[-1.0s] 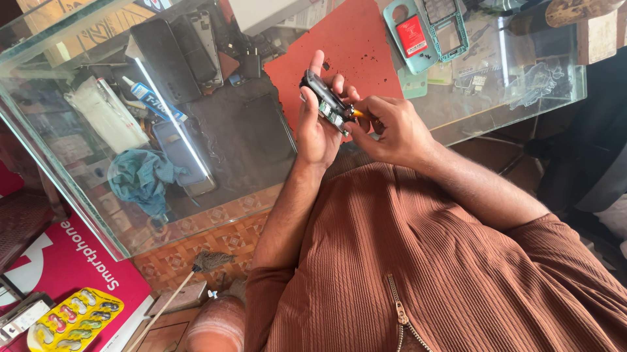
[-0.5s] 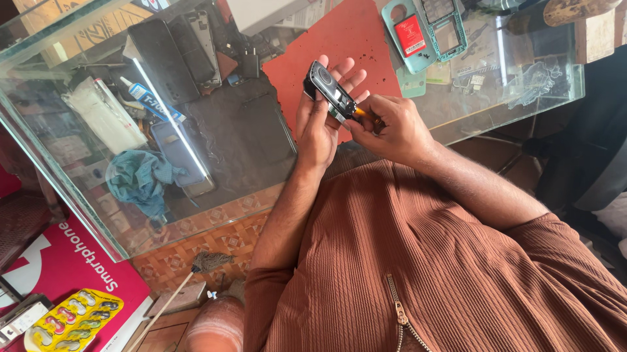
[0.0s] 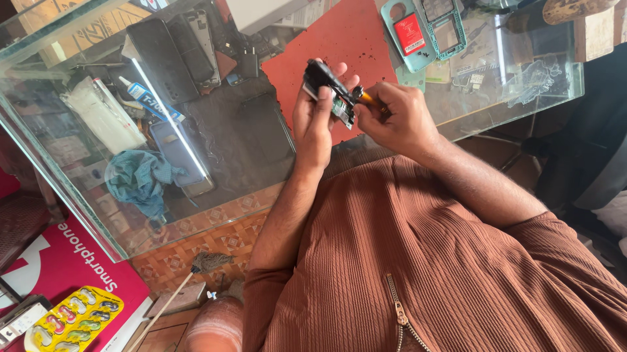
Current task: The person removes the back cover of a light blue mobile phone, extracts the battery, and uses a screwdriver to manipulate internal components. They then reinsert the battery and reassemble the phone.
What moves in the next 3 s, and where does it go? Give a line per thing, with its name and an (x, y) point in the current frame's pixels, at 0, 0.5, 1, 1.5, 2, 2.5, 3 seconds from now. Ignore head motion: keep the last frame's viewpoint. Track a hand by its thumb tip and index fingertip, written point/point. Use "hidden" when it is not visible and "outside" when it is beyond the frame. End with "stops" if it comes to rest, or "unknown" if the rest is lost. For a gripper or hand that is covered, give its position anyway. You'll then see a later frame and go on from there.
black disassembled phone body: (329, 93) (331, 95) (345, 104) (343, 107) (355, 117) (352, 113) (345, 111)
orange screwdriver: (370, 101) (404, 67) (403, 108) (392, 127) (412, 110) (407, 118) (403, 135)
left hand: (324, 90)/(322, 63) (343, 97)/(314, 63) (359, 112)/(326, 68) (360, 115)/(329, 83) (365, 128)/(345, 82) (364, 121)/(340, 76) (365, 120)/(331, 85)
right hand: (360, 109)/(369, 104) (401, 78)/(389, 72) (387, 107)/(404, 98) (375, 110)/(392, 106) (393, 107)/(410, 97) (388, 112)/(407, 105) (381, 114)/(394, 117)

